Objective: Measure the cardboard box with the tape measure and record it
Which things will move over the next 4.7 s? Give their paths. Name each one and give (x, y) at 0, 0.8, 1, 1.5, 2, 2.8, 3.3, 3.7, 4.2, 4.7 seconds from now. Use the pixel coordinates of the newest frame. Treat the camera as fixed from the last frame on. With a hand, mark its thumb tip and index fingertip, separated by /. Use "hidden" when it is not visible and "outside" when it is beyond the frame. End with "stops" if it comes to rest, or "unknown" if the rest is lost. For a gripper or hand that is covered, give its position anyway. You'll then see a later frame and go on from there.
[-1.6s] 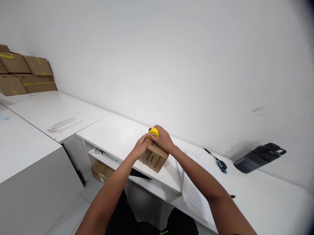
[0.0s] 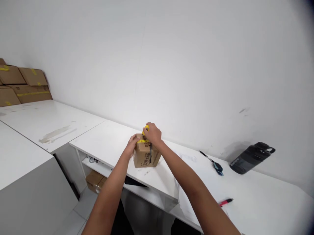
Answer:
small cardboard box with yellow tape: (146, 151) (147, 153) (147, 153) (148, 150) (146, 151) (142, 148) (135, 159) (139, 161) stops
yellow tape measure: (146, 129) (141, 132) (142, 132) (170, 154) (156, 143) (156, 132) (131, 148) (127, 149) (161, 156) (147, 150)
left hand: (140, 136)/(138, 134) (144, 142)/(141, 135) (144, 142)/(140, 136) (144, 142)/(141, 136) (144, 141)/(140, 135) (135, 148)/(131, 139) (122, 158)/(119, 153) (127, 156)/(122, 148) stops
right hand: (145, 127)/(146, 124) (139, 133)/(138, 130) (140, 133)/(138, 129) (167, 154)/(165, 151) (154, 143)/(153, 138) (151, 134)/(154, 124) (131, 149)/(128, 139) (129, 151)/(122, 140) (163, 157)/(158, 145) (148, 153)/(144, 140)

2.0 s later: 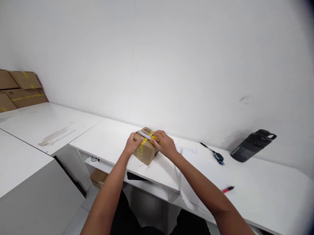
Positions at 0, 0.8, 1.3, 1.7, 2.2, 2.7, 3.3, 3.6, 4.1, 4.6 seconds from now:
small cardboard box with yellow tape: (146, 147) (142, 145) (137, 156) (141, 157) (141, 156) (142, 157) (140, 154) (140, 132) stops
yellow tape measure: (156, 139) (153, 128) (131, 145) (127, 146) (162, 150) (148, 146) (135, 144) (201, 181) (201, 193) (196, 161)
red and black pen: (227, 190) (227, 190) (227, 190) (227, 190) (227, 190) (227, 190) (227, 190) (227, 190) (227, 190) (232, 176)
left hand: (143, 137)/(139, 132) (135, 146)/(130, 137) (122, 156)/(119, 151) (127, 154)/(122, 146) (126, 154)/(124, 146) (127, 153)/(124, 146) (127, 151)/(125, 144) (140, 132)/(128, 127) (207, 193)/(202, 194) (203, 160)/(198, 163)
right hand: (153, 139)/(152, 134) (150, 130)/(152, 120) (131, 147)/(126, 137) (128, 149)/(120, 139) (163, 153)/(158, 141) (147, 150)/(142, 137) (135, 147)/(130, 136) (205, 184)/(215, 165) (227, 204)/(232, 185) (236, 178)/(230, 174)

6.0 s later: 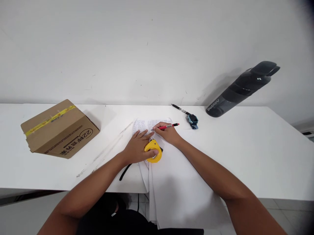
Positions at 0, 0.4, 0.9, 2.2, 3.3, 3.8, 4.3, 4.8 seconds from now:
yellow tape measure: (153, 151) (153, 152) (153, 152) (154, 152) (145, 148) (132, 144) (130, 148) (130, 154)
red and black pen: (166, 127) (166, 126) (166, 126) (168, 126) (156, 130) (158, 137) stops
left hand: (159, 152)/(155, 147) (159, 152)/(155, 147) (159, 153)/(155, 147) (159, 153)/(156, 147) (148, 151)/(144, 144) (132, 144)/(131, 140) (129, 147)/(130, 142) unknown
right hand: (154, 128)/(154, 130) (154, 128)/(154, 131) (154, 129)/(154, 131) (156, 128)/(157, 131) (149, 129)/(150, 123) (154, 137)/(150, 126) (153, 135)/(151, 132) (160, 133)/(156, 128)

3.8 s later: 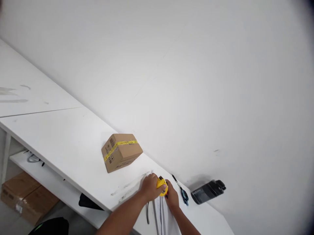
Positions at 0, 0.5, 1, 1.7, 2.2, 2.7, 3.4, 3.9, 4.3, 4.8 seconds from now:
small cardboard box with yellow tape: (121, 152) (121, 152) (121, 152) (121, 152) (121, 152) (126, 151) (144, 187) (151, 196) (151, 194) (153, 192)
yellow tape measure: (162, 187) (160, 188) (160, 194) (159, 202) (159, 194) (206, 195) (171, 168) (155, 182) (168, 184) (176, 185)
red and black pen: (167, 195) (167, 195) (168, 196) (169, 190) (184, 198) hidden hidden (185, 197) stops
right hand: (166, 192)/(165, 180) (165, 190)/(162, 186) (172, 191)/(168, 185) (174, 186)/(171, 177) (181, 182)/(177, 173) (216, 188)/(201, 184) (169, 175)/(170, 156) (156, 188)/(151, 170) (172, 193)/(165, 175) (182, 193)/(174, 176)

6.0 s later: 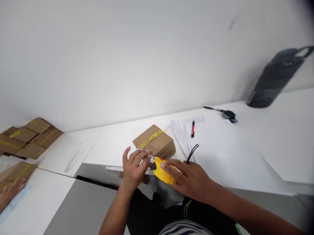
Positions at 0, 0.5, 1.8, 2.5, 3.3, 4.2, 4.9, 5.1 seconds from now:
yellow tape measure: (164, 170) (158, 167) (161, 162) (164, 165) (171, 174) (195, 203) (197, 202) (181, 180)
left hand: (147, 159)/(151, 159) (134, 130)/(136, 129) (142, 139)/(143, 141) stops
right hand: (169, 176)/(158, 166) (161, 178)/(174, 157) (163, 175)/(167, 160) (171, 177)/(169, 186) (175, 184)/(173, 188) (200, 211)/(194, 219) (199, 209)/(203, 223) (186, 191)/(187, 203)

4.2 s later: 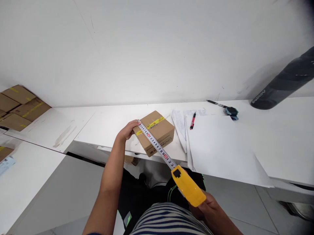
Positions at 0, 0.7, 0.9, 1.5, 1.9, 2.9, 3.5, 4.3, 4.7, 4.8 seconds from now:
small cardboard box with yellow tape: (154, 133) (154, 133) (154, 133) (154, 133) (154, 133) (154, 133) (154, 133) (146, 140) (137, 145) (142, 142)
yellow tape measure: (188, 186) (189, 185) (177, 165) (162, 145) (156, 139) (164, 115) (171, 113) (202, 131) (197, 120) (160, 123)
left hand: (141, 122)/(142, 125) (142, 122)/(143, 125) (142, 123)/(142, 125) (142, 123)/(141, 122) (139, 120)/(138, 119) (138, 132)/(135, 141) (137, 133)/(136, 143) (172, 152)/(161, 130) (137, 161)/(135, 152) (135, 159)/(131, 152)
right hand: (193, 194)/(184, 199) (191, 191)/(191, 202) (181, 175)/(179, 185) (165, 157)/(159, 159) (157, 150)/(162, 135) (171, 115)/(165, 111) (178, 117)/(174, 110) (198, 139)/(200, 130) (194, 123)/(183, 120) (155, 130)/(154, 119)

